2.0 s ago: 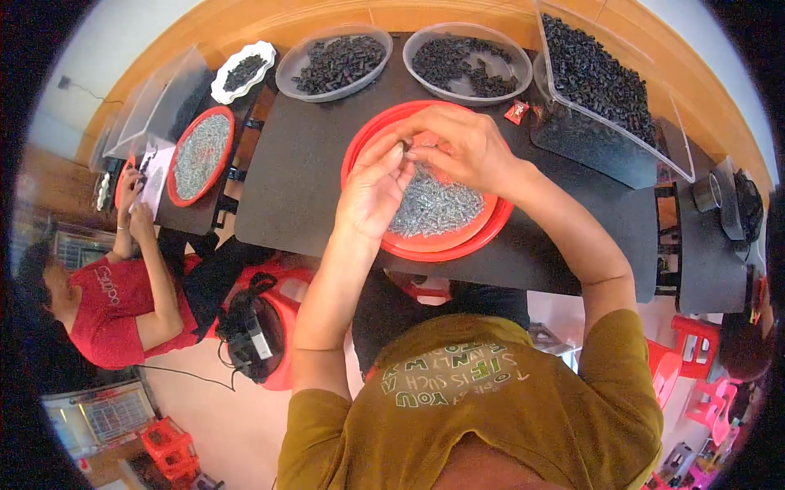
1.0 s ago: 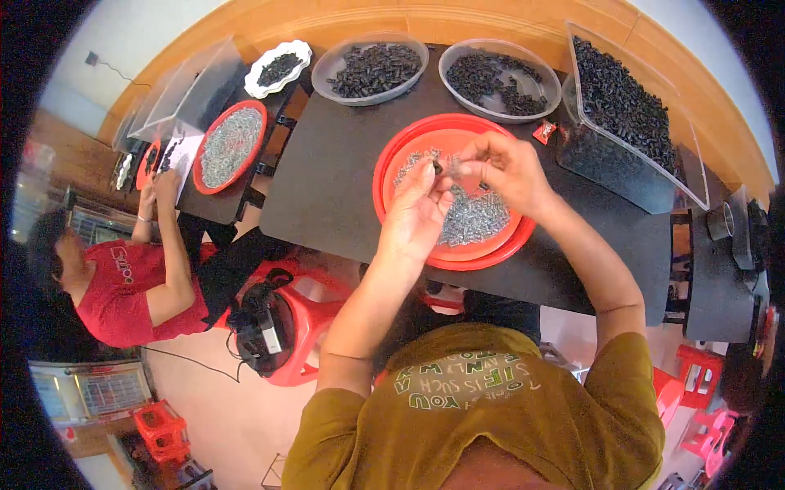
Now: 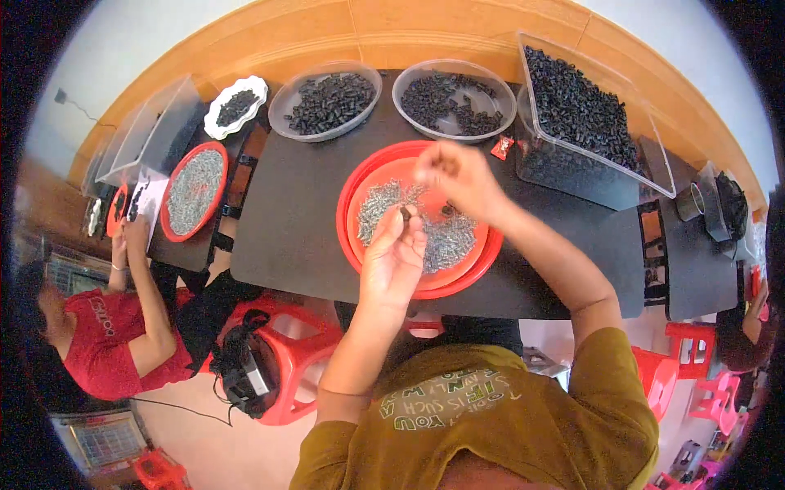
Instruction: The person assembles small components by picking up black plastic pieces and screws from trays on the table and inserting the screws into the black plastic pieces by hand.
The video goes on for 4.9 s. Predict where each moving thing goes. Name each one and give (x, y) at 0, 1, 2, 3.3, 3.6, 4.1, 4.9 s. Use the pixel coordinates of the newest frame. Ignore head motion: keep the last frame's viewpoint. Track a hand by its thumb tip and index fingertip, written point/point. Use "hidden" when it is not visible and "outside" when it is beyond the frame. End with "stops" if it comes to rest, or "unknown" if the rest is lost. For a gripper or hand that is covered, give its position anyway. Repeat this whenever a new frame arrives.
black plastic housing: (405, 214) (392, 196) (410, 199) (408, 213) (413, 203) hidden hidden
small black plastic cap: hidden (436, 132) (423, 201) (411, 217) hidden hidden hidden
left hand: (392, 220)/(396, 207) (382, 204)/(383, 192) (395, 201)/(405, 191) (397, 218)/(399, 208) (401, 206)/(400, 202) (316, 91)/(311, 94) (447, 212)/(451, 205)
right hand: (418, 175)/(421, 168) (443, 132)/(435, 125) (428, 203)/(426, 196) (416, 217)/(411, 189) (417, 216)/(407, 193) (429, 233)/(419, 211) (439, 126)/(437, 122)

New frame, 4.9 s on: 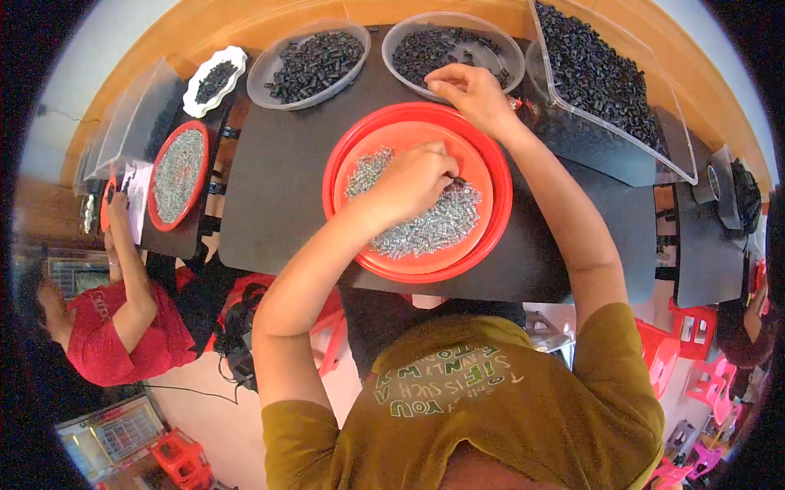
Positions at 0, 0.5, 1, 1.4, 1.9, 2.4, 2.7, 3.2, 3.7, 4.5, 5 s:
black plastic housing: hidden hidden (392, 156) (386, 173) (388, 192) (398, 187) (404, 184) (414, 179) (409, 178) (402, 188) (393, 193)
small silver screw: hidden hidden hidden hidden (421, 187) (421, 172) (419, 170) (422, 162) (416, 180) hidden hidden
left hand: (445, 181)/(450, 174) (434, 184)/(437, 179) (381, 155)/(390, 142) (379, 177)/(383, 159) (381, 196)/(384, 178) (421, 187)/(424, 174) (415, 181)/(422, 183) (401, 170)/(411, 174) (395, 172)/(407, 174) (390, 188)/(400, 175) (383, 204)/(387, 183)
right hand: (435, 86)/(432, 81) (450, 132)/(444, 125) (437, 194)/(434, 183) (429, 200)/(424, 191) (431, 186)/(419, 179) (432, 171)/(422, 171) (432, 172)/(423, 172) (439, 159)/(430, 155) (430, 185)/(423, 178) (429, 169)/(423, 159) (429, 87)/(429, 79)

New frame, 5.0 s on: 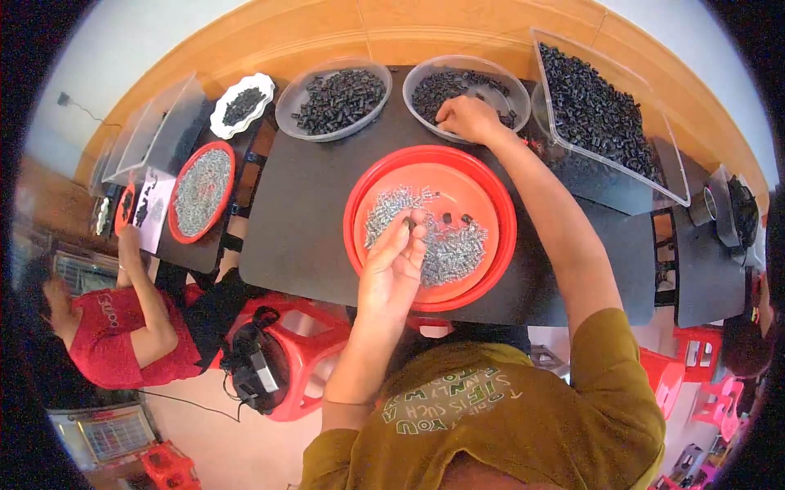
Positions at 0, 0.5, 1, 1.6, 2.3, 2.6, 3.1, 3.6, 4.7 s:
black plastic housing: (411, 224) (424, 229) (430, 227) (412, 193) (421, 209) (427, 209) (435, 222) (422, 214) hidden
small black plastic cap: hidden hidden hidden (436, 190) (436, 210) (438, 209) (439, 226) hidden hidden
left hand: (402, 233)/(405, 215) (413, 231)/(418, 216) (415, 226)/(422, 217) (399, 194)/(406, 183) (407, 214)/(414, 201) (414, 213)/(418, 200) (418, 228)/(417, 216) (412, 221)/(417, 208) (439, 213)/(446, 203)
right hand: (443, 127)/(443, 120) (449, 131)/(449, 124) (447, 115)/(454, 120) (446, 188)/(433, 183) (442, 213)/(439, 201) (445, 213)/(446, 203) (445, 229)/(450, 220) (424, 221)/(413, 201) (455, 118)/(454, 110)

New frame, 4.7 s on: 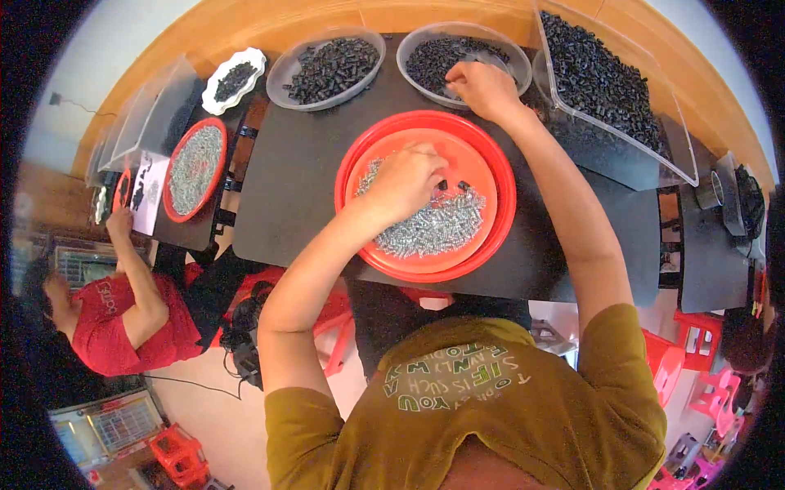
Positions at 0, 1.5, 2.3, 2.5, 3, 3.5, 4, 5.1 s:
black plastic housing: (442, 185) hidden (412, 166) (420, 170) (410, 169) (410, 175) (413, 184) (441, 147)
left hand: (436, 180)/(444, 170) (383, 186)/(382, 170) (402, 170)/(408, 155) (412, 171)/(414, 153) (393, 162)/(407, 155) (397, 167)/(411, 156) (395, 171)/(405, 161) (392, 488)/(389, 483)
right hand: (453, 83)/(453, 75) (446, 179)/(439, 168) (437, 152)/(436, 163) (437, 151)/(434, 160) (432, 164)/(434, 162) (425, 191)/(433, 176) (426, 193)/(424, 171) (441, 156)/(445, 147)

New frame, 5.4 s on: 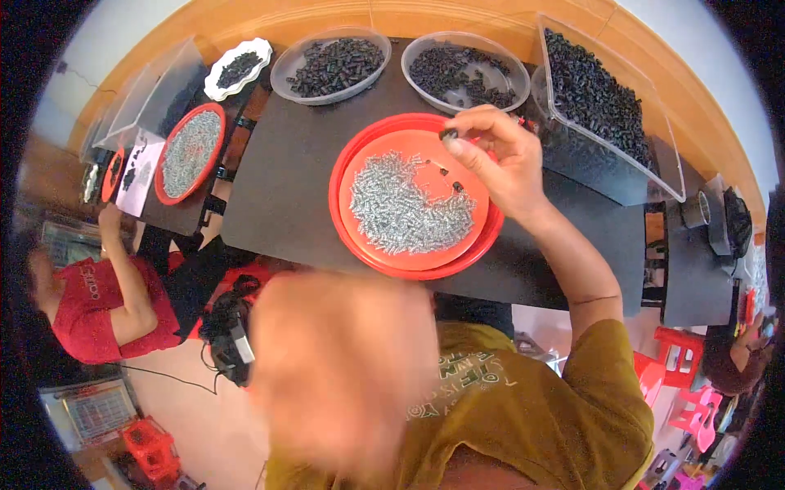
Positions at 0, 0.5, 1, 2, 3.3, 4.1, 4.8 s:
black plastic housing: (449, 135) (411, 167) (394, 174) (402, 163) (413, 169) (421, 170) (413, 169)
small black plastic cap: (444, 171) (444, 171) (435, 171) (417, 170) (419, 177) (425, 175) (418, 173)
left hand: (265, 304)/(300, 325) (396, 172)/(409, 161) (379, 178)/(384, 168) (386, 165)/(397, 159) (399, 174)/(401, 156) stops
right hand: (451, 148)/(452, 132) (420, 177)/(421, 159) (449, 170)/(453, 161) (423, 177)/(413, 163) (426, 181)/(426, 177) (430, 180)/(433, 172) (422, 172)/(419, 148)

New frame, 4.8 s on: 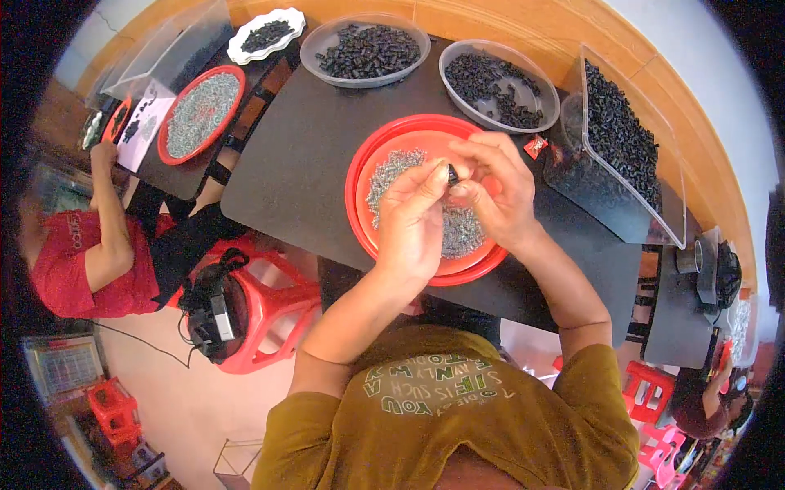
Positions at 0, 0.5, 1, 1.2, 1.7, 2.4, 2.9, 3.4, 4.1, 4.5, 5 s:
black plastic housing: (451, 175) (414, 131) hidden hidden hidden hidden hidden hidden hidden hidden hidden
black plastic housing: (480, 197) (480, 197) (480, 197) (480, 197) hidden hidden (422, 168) (436, 175) (452, 182) (456, 190) (423, 176)
left hand: (438, 174)/(446, 163) (405, 126)/(410, 119) (447, 112)/(448, 101) (467, 192)/(477, 185) (467, 202)/(470, 199) (428, 176)/(430, 163) (416, 168)/(419, 153) (426, 173)/(430, 160) (448, 194)/(446, 171) (451, 199)/(446, 169) (414, 181)/(425, 160)
right hand: (459, 179)/(461, 155) (482, 143)/(470, 126) (519, 115)/(508, 121) (515, 116)/(504, 121) (493, 177)/(490, 169) (475, 199)/(477, 192) (477, 201)/(473, 194) (476, 192)/(479, 185) (480, 176)/(477, 166) (467, 190)/(463, 177) (520, 197)/(521, 186)

